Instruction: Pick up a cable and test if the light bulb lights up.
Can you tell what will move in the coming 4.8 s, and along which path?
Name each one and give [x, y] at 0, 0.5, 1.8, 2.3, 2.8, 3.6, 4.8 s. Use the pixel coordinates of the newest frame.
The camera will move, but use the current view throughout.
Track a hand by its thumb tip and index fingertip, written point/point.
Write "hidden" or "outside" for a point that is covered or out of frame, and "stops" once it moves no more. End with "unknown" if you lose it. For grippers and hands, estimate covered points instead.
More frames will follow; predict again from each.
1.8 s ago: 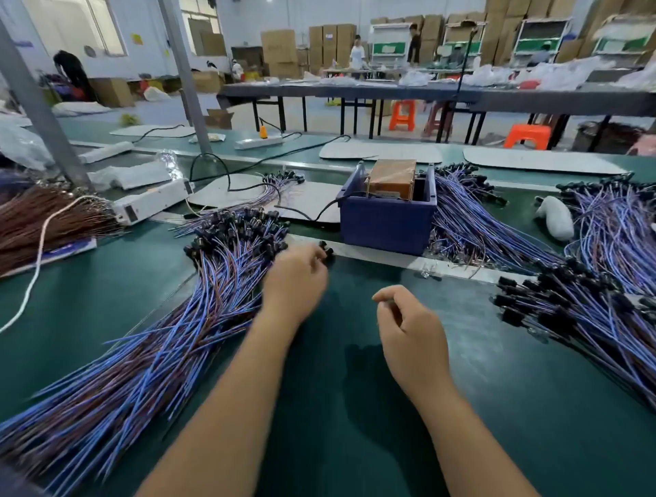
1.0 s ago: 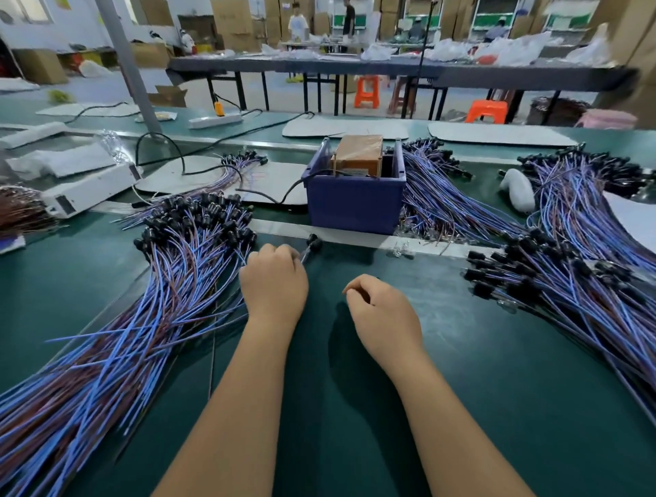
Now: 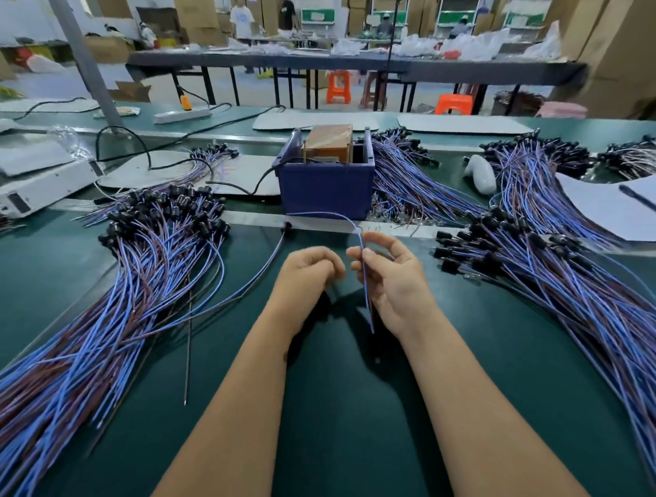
blue and brown cable with bulb socket: [363, 256] [329, 251] [327, 292] [314, 294] [303, 286] [300, 287] [314, 285]
left hand: [331, 272]/[346, 275] [326, 243]/[339, 243] [320, 235]/[336, 242] [308, 229]/[321, 237] [291, 228]/[301, 235] [284, 229]/[294, 233] [317, 230]/[329, 232]
right hand: [362, 253]/[360, 237] [323, 250]/[316, 259] [376, 241]/[360, 233] [381, 238]/[367, 236] [366, 244]/[351, 240] [360, 243]/[345, 240] [344, 246]/[338, 252]

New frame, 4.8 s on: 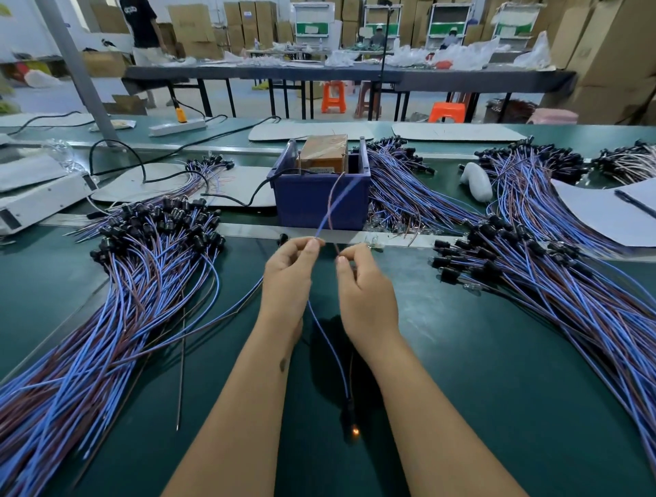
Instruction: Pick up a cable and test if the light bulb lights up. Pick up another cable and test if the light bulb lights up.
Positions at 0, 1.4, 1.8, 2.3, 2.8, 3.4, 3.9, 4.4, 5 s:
blue and brown cable with bulb socket: [311, 297] [336, 249] [406, 316] [579, 352] hidden hidden hidden hidden hidden
blue and brown cable with bulb socket: [228, 313] [228, 313] [228, 313] [228, 313] [228, 313] [239, 307] [245, 279] [239, 271] [336, 333]
left hand: [312, 242]/[324, 243] [323, 243]/[336, 247] [419, 308]/[427, 303] [536, 387]/[594, 366] [335, 283]/[352, 273] [290, 285]/[289, 272] [296, 267]/[303, 261] [293, 252]/[308, 244] [345, 257]/[349, 288]
right hand: [340, 257]/[334, 264] [363, 249]/[360, 235] [433, 240]/[418, 246] [514, 244]/[520, 266] [423, 277]/[425, 259] [365, 281]/[358, 279] [357, 282]/[358, 279] [342, 278]/[343, 275] [364, 253]/[334, 267]

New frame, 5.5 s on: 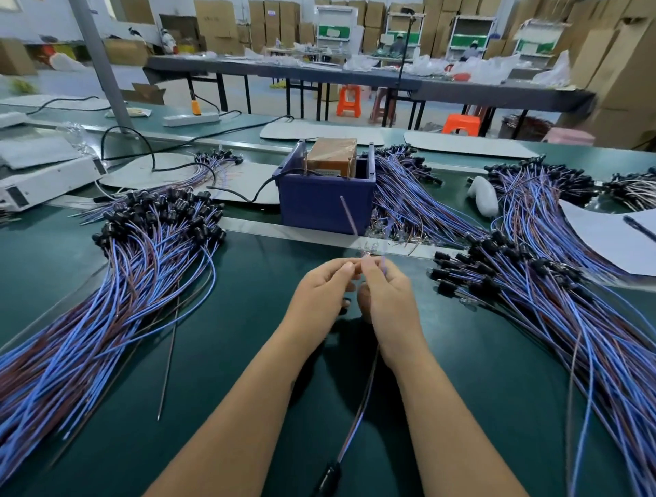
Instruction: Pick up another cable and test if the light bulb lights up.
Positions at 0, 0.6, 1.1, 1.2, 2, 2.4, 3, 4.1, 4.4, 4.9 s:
blue and brown cable with bulb socket: [371, 333] [360, 324] [360, 315] [360, 314] [368, 307] [361, 304] [359, 308] [334, 290] [335, 256] [470, 354]
left hand: [349, 268]/[369, 265] [358, 276]/[371, 261] [287, 252]/[306, 251] [287, 255]/[308, 252] [281, 260]/[298, 247] [280, 256]/[295, 243] [278, 258]/[292, 244] [303, 250]/[310, 253] [304, 246]/[306, 248] [457, 350]/[472, 338]
right hand: [367, 259]/[356, 275] [358, 264]/[343, 278] [372, 259]/[353, 250] [372, 264]/[356, 243] [378, 259]/[366, 248] [370, 255]/[357, 244] [367, 258]/[355, 246] [323, 284]/[313, 251] [364, 248]/[344, 247] [452, 251]/[444, 270]

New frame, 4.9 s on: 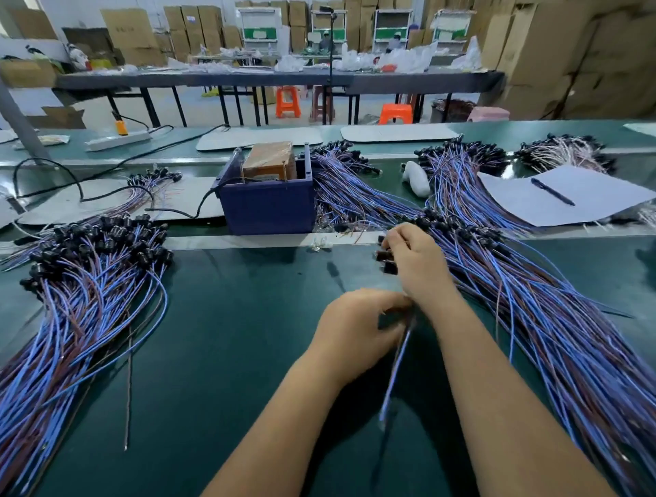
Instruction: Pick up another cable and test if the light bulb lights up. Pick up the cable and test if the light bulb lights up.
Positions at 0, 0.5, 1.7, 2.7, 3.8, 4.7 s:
blue and brown cable with bulb socket: [410, 318] [482, 323] hidden hidden hidden hidden
blue and brown cable with bulb socket: hidden hidden [150, 308] [305, 270] [246, 300] [243, 296]
left hand: [406, 318]/[416, 305] [423, 315]/[434, 313] [191, 273]/[202, 259] [263, 261]/[285, 267] [239, 263]/[257, 261] [227, 265]/[243, 259]
right hand: [390, 232]/[386, 250] [430, 253]/[434, 243] [282, 271]/[269, 279] [299, 260]/[302, 238] [322, 247]/[305, 254] [331, 252]/[321, 242]

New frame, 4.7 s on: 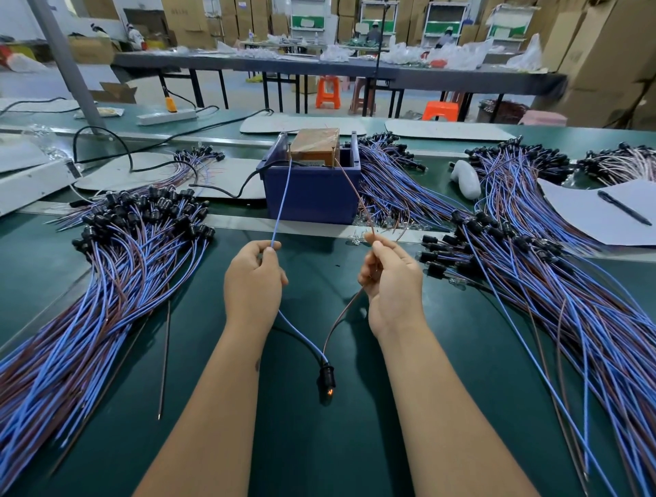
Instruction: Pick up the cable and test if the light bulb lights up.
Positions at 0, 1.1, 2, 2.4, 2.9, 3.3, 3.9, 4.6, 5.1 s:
blue and brown cable with bulb socket: [277, 282] [274, 286] [313, 273] [313, 243] [415, 300] [525, 336] [525, 327] hidden hidden
left hand: [264, 249]/[280, 245] [261, 249]/[275, 243] [286, 240]/[295, 243] [293, 243]/[291, 243] [411, 319]/[413, 318] [486, 338]/[496, 332] [469, 322]/[473, 329] [271, 250]/[279, 246] [229, 266]/[220, 250]
right hand: [372, 247]/[363, 236] [367, 247]/[358, 237] [322, 263]/[312, 245] [344, 235]/[322, 231] [415, 242]/[402, 238] [490, 241]/[493, 265] [472, 251]/[480, 243] [338, 275]/[323, 272] [336, 280]/[322, 277]

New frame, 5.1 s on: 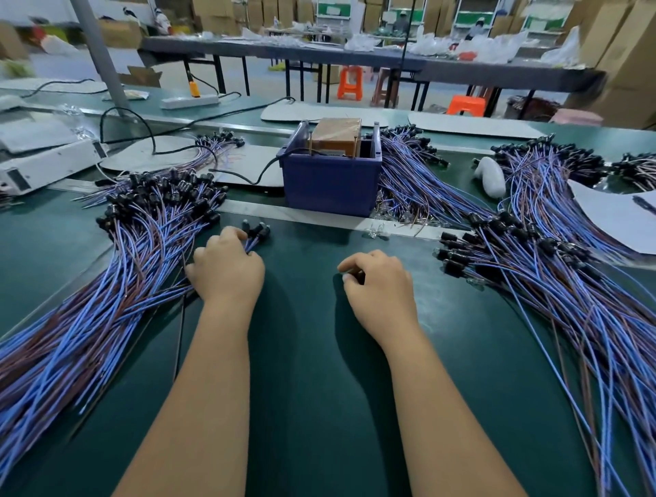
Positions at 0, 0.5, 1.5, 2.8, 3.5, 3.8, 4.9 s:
blue and brown cable with bulb socket: [188, 288] [184, 283] [367, 263] [319, 285] [314, 281] [312, 280] [298, 280]
left hand: [245, 251]/[237, 235] [236, 237]/[237, 237] [333, 236]/[359, 272] [314, 232]/[330, 239] [316, 235]/[332, 243] [312, 233]/[328, 242] [289, 233]/[307, 236]
right hand: [351, 272]/[337, 268] [349, 273]/[336, 269] [364, 249]/[365, 229] [366, 248]/[360, 236] [362, 250]/[356, 237] [358, 250]/[350, 239] [358, 257]/[349, 249]

